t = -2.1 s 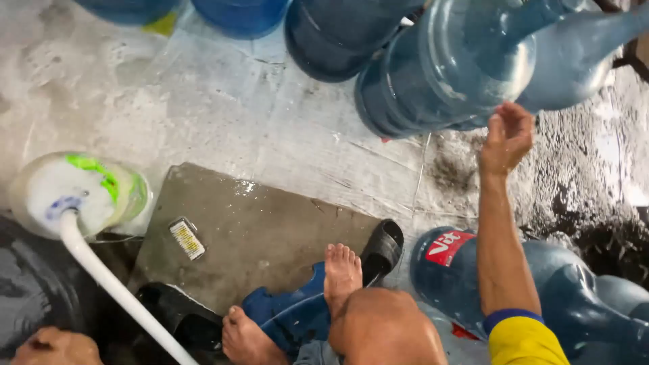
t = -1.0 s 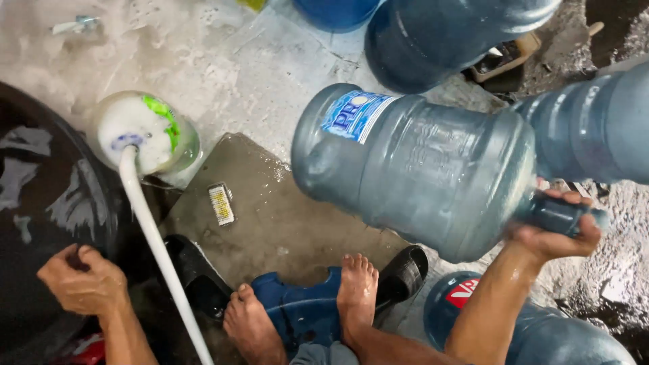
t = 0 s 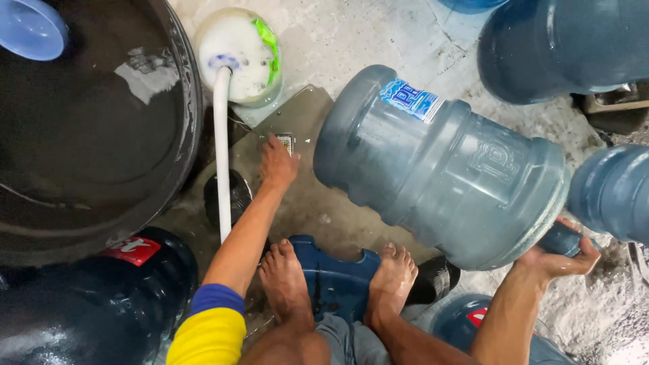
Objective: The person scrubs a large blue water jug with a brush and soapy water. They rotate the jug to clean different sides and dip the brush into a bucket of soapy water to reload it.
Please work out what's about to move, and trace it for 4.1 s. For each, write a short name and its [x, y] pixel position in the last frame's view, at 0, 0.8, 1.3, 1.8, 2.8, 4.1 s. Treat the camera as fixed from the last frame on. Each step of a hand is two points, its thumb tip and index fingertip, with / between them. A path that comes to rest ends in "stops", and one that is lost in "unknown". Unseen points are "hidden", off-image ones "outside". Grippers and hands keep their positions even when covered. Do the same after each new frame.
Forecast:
large blue water jug: [441, 170] [451, 138] [459, 96] [428, 110] [391, 105] [376, 100]
small scrub brush: [284, 146] [261, 59] [321, 71] outside [330, 35] [468, 114]
left hand: [299, 154]/[269, 135] [269, 65]/[258, 51] [324, 106]/[307, 13] [418, 25]/outside [344, 60]/outside [445, 70]/[437, 56]
right hand: [586, 241]/[573, 232] outside outside [521, 67]/[579, 47] [407, 62]/[451, 42] [427, 127]/[488, 79]

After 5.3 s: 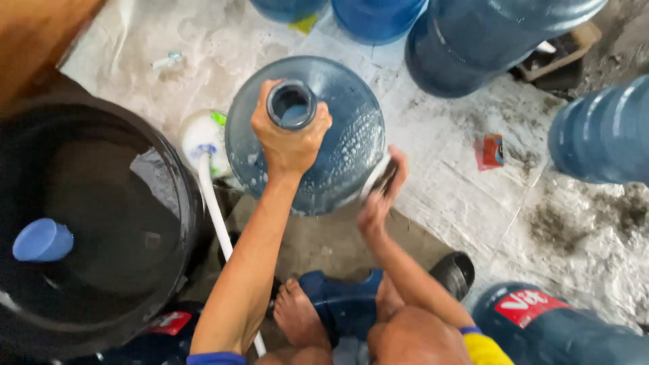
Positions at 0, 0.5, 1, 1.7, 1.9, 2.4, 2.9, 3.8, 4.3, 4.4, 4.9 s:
large blue water jug: [305, 135] [305, 143] [311, 163] [304, 158] [308, 160] [311, 162] [309, 158] [320, 172] [320, 170] [322, 171] [325, 178]
small scrub brush: [380, 179] [390, 139] [388, 131] [373, 153] [355, 201] [379, 166] [383, 188] [400, 127] [401, 169] [387, 195] [392, 174]
left hand: [321, 105]/[301, 96] [328, 130]/[317, 119] [338, 163]/[331, 147] [333, 140]/[296, 120] [324, 143]/[313, 125] [334, 152]/[325, 130] [332, 143]/[311, 117] [348, 162]/[337, 139] [341, 143]/[315, 126] [346, 146]/[328, 128] [356, 170]/[348, 151]
right hand: [373, 201]/[397, 156] [400, 133]/[392, 108] [389, 136]/[389, 108] [359, 185]/[371, 117] [338, 240]/[342, 168] [362, 198]/[373, 128] [369, 226]/[389, 154] [396, 128]/[401, 102] [398, 193]/[408, 139] [365, 228]/[395, 160] [372, 199]/[400, 137]

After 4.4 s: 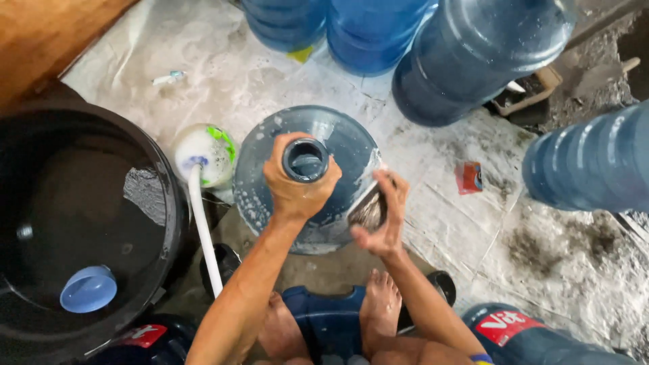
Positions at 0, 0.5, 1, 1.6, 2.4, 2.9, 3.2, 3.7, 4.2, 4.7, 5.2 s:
large blue water jug: [307, 179] [308, 186] [309, 186] [307, 190] [313, 200] [313, 196] [310, 193] [314, 198] [313, 195] [315, 198] [323, 180]
small scrub brush: [369, 207] [374, 188] [391, 190] [378, 192] [391, 171] [381, 155] [359, 161] [392, 216] [388, 217] [396, 195] [399, 200]
left hand: [330, 157]/[314, 140] [339, 179]/[331, 160] [330, 163]/[314, 147] [339, 178]/[324, 163] [340, 195]/[334, 179] [344, 193]/[334, 173] [341, 189]/[329, 169] [339, 195]/[332, 179] [338, 194]/[328, 176] [344, 193]/[335, 177] [365, 159]/[330, 141]
right hand: [347, 239]/[377, 175] [355, 211]/[382, 154] [388, 214]/[396, 164] [363, 217]/[380, 157] [385, 180]/[394, 148] [374, 165]/[380, 128] [343, 195]/[344, 134] [392, 251]/[397, 192] [372, 240]/[394, 185] [392, 222]/[403, 167] [392, 229]/[414, 171]

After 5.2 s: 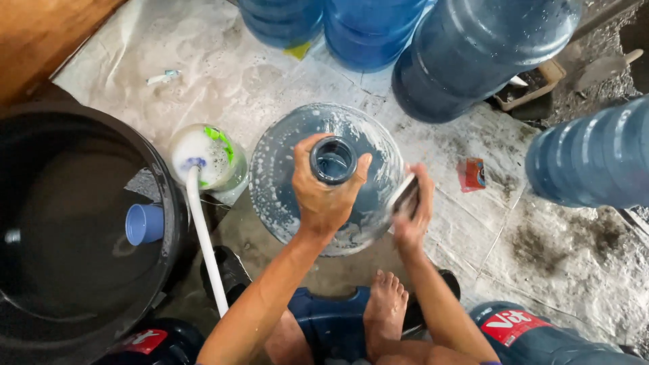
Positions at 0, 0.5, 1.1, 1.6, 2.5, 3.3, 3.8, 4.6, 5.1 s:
large blue water jug: [327, 178] [330, 180] [326, 177] [329, 179] [321, 176] [367, 184] [400, 202] [384, 188] [383, 189]
small scrub brush: [405, 198] [378, 218] [394, 158] [383, 211] [291, 183] [337, 227] [291, 226] [228, 142] [216, 144]
left hand: [369, 157]/[333, 138] [359, 177]/[335, 140] [350, 180]/[335, 133] [391, 257]/[403, 217] [299, 195]/[292, 166] [343, 247]/[341, 216] [273, 222]/[285, 201] [228, 152]/[223, 142] [226, 155]/[208, 133]
right hand: [398, 228]/[419, 168] [359, 263]/[373, 184] [371, 179]/[408, 122] [359, 216]/[389, 179] [312, 177]/[320, 141] [442, 176]/[459, 154] [540, 191]/[556, 181] [502, 195]/[501, 203] [464, 191]/[468, 191]

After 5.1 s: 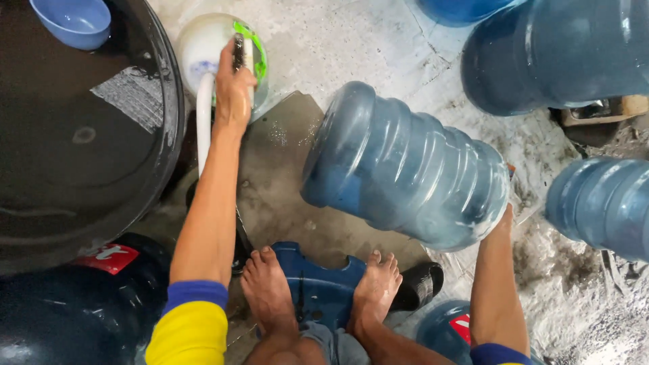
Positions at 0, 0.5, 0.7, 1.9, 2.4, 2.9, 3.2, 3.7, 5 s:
large blue water jug: [408, 168] [427, 153] [421, 165] [412, 165] [413, 162] stops
small scrub brush: [242, 56] [334, 164] [365, 85] [274, 171] stops
green dish soap pouch: [256, 49] [256, 49] [256, 49] [256, 49] [252, 52] [239, 48] [238, 50] [242, 52] [233, 49]
left hand: [257, 78]/[237, 37] [340, 179]/[346, 145] [369, 119]/[375, 74] [267, 82]/[256, 74] [229, 69]/[220, 51] [220, 22]/[217, 11] [224, 30]/[214, 29] [254, 95]/[244, 99] [206, 49]/[204, 43]
right hand: [492, 199]/[493, 199] [395, 102]/[404, 85] [389, 131]/[400, 105] [385, 137]/[397, 111] [388, 134]/[400, 109] stops

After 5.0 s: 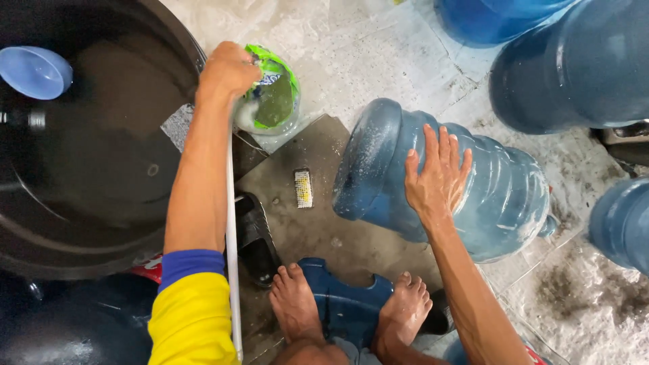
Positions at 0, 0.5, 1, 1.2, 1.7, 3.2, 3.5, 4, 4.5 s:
left hand: [245, 80]/[243, 75] [264, 127]/[269, 106] [259, 109]/[256, 90] [263, 108]/[254, 93] [256, 102]/[253, 98] [295, 190]/[291, 179] [297, 198]/[289, 184] [262, 109]/[243, 87] [281, 164]/[276, 158]

